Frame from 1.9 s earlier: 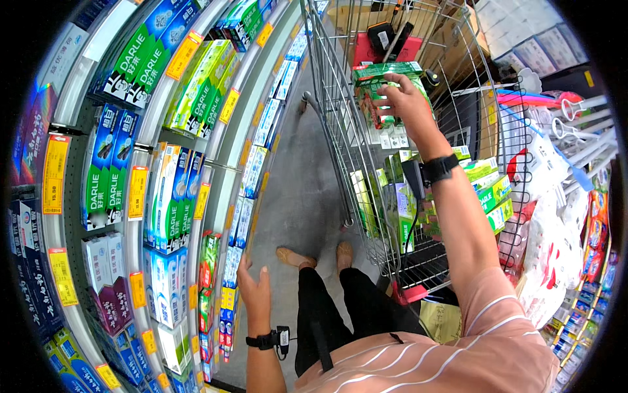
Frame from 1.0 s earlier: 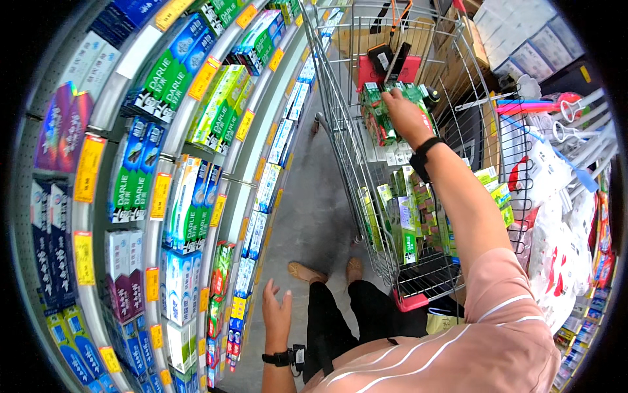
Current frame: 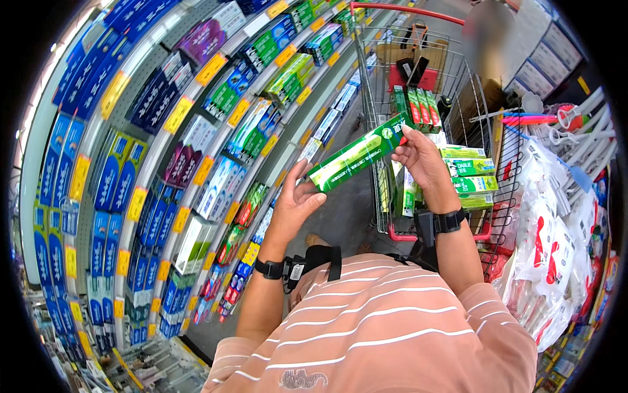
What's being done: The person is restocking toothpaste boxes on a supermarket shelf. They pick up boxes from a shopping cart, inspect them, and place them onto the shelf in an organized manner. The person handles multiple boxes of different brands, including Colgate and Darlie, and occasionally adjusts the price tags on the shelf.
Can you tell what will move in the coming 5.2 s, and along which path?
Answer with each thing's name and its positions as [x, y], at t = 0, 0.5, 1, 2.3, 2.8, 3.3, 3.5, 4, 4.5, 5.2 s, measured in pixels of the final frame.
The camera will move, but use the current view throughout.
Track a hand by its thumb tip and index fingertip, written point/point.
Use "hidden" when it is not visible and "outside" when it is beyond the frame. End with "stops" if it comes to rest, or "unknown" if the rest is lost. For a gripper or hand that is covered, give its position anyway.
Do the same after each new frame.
green and red Colgate toothpaste box: [359, 153] [307, 199] [290, 212] [289, 231] [282, 231] [282, 226] [280, 224] [280, 223] stops
left hand: [323, 197]/[304, 162] [261, 210]/[266, 198] [238, 219]/[259, 216] [259, 238]/[274, 243] [251, 242]/[269, 248] [249, 239]/[268, 247] [250, 237]/[267, 245] [252, 238]/[272, 249] [248, 238]/[270, 250] [235, 236]/[260, 230]
right hand: [409, 128]/[408, 135] [363, 149]/[349, 153] [341, 154]/[334, 170] [331, 178]/[336, 205] [321, 177]/[329, 205] [317, 178]/[324, 204] [315, 178]/[323, 203] [314, 181]/[322, 203] [312, 181]/[319, 202] [318, 185]/[318, 203]

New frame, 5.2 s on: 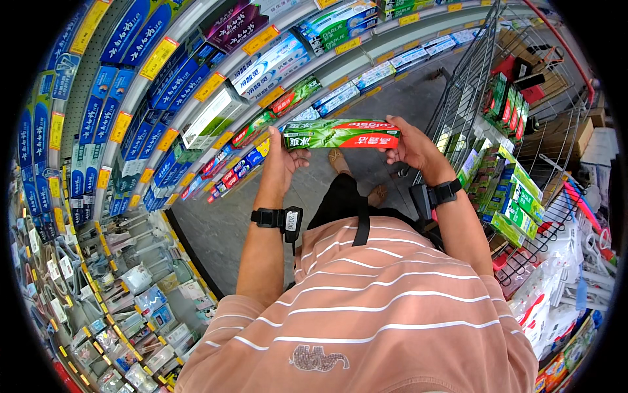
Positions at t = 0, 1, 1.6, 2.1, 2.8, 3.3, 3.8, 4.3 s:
green and red Colgate toothpaste box: [341, 135] [345, 117] [354, 131] [349, 142] [315, 118] [284, 102] [284, 94] [282, 93]
left hand: [269, 128]/[299, 131] [339, 113]/[351, 113] [338, 122]/[356, 127] [340, 135]/[353, 141] [316, 124]/[308, 113] [295, 108]/[284, 95] [296, 101]/[285, 90] [293, 101]/[286, 87]
right hand: [388, 116]/[378, 134] [395, 130]/[383, 132] [397, 107]/[381, 108] [391, 100]/[371, 105] [367, 136]/[359, 140] [354, 160]/[346, 162] stops

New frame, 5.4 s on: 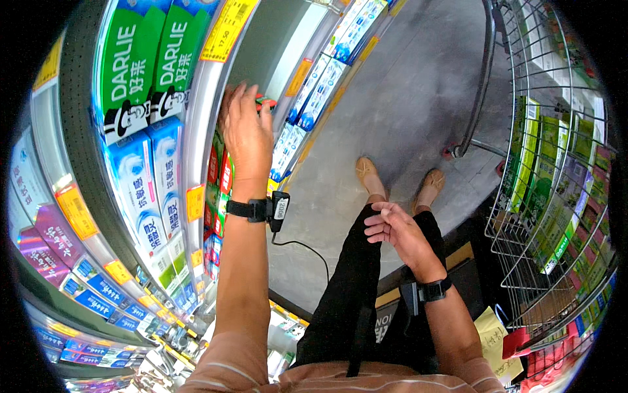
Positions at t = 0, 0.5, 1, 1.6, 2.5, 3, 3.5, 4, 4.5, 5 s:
yellow 14.80 price tag: [298, 78] [303, 69] [303, 68] [320, 95] [375, 198] outside hidden hidden hidden hidden
left hand: [270, 107]/[262, 91] [316, 89]/[299, 71] [315, 81]/[298, 72] [299, 74]/[292, 74] [360, 169]/[360, 165] outside unknown
right hand: [384, 209]/[374, 208] [393, 208]/[382, 207] [394, 207]/[382, 206] [395, 208]/[381, 206] [433, 219]/[415, 203] unknown

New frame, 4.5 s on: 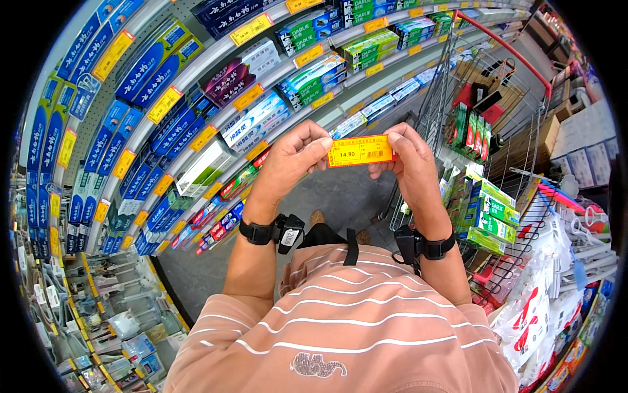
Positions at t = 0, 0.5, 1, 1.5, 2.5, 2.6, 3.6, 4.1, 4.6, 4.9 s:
yellow 14.80 price tag: [360, 150] [360, 153] [354, 155] [332, 177] [312, 164] [301, 160] [291, 165] [288, 160] stops
left hand: [328, 139]/[330, 146] [327, 144]/[330, 149] [322, 149]/[324, 153] [315, 178]/[316, 178] [303, 170]/[300, 170] [294, 167]/[292, 166] [286, 170]/[282, 172] [287, 164]/[282, 166] stops
right hand: [394, 135]/[383, 139] [394, 136]/[381, 141] [384, 137]/[372, 143] [348, 161]/[343, 165] [336, 164]/[335, 166] [333, 167]/[331, 169] [306, 143]/[309, 148] stops

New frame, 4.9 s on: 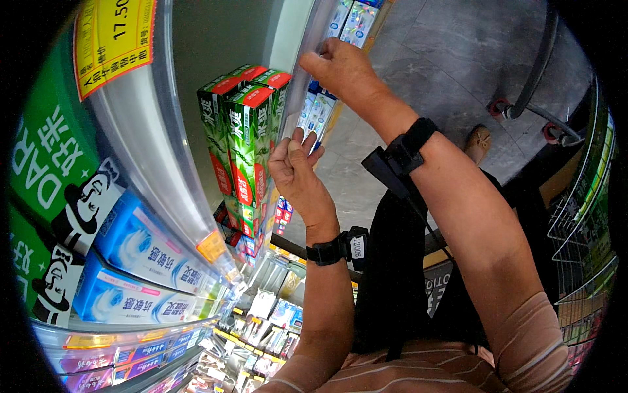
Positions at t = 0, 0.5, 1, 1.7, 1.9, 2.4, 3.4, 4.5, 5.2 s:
yellow 14.80 price tag: [290, 126] [290, 125] [288, 125] [297, 126] [300, 125] [302, 121] [314, 123] [323, 122] [308, 113]
left hand: [294, 144]/[289, 139] [291, 143]/[288, 139] [293, 143]/[290, 138] [298, 143]/[295, 140] [300, 141]/[297, 138] [302, 140]/[301, 136] [311, 141]/[310, 138] [322, 140]/[319, 137] [308, 132]/[307, 128]
right hand: [302, 59]/[321, 64] [311, 41]/[323, 46] [311, 32]/[328, 42] [326, 7]/[343, 18] outside outside outside outside outside

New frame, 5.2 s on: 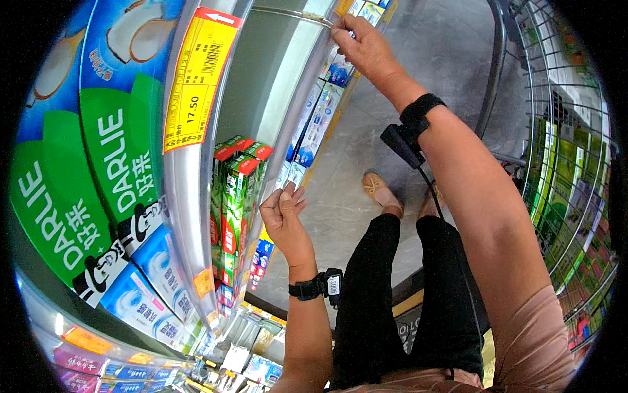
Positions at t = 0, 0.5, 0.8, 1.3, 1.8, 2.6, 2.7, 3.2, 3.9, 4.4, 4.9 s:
yellow 14.80 price tag: [284, 179] [292, 181] [294, 181] [286, 181] [283, 182] [281, 175] [280, 176] [277, 167] [280, 158] [280, 155] [278, 165]
left hand: [284, 194]/[283, 191] [290, 195]/[288, 192] [290, 195]/[288, 193] [286, 195]/[283, 192] [284, 198]/[281, 194] [274, 199]/[267, 194] [275, 198]/[267, 193] [278, 191]/[271, 184] [302, 188]/[270, 175] [308, 185]/[281, 171] [280, 226]/[245, 212]
right hand: [333, 34]/[336, 29] [344, 36]/[333, 25] [341, 39]/[336, 29] [331, 33]/[333, 29] [326, 31]/[331, 27] [295, 102]/[321, 93] [292, 108]/[319, 98] [287, 130]/[308, 121] [285, 130]/[302, 126] [292, 128]/[309, 124] [376, 200]/[373, 200]

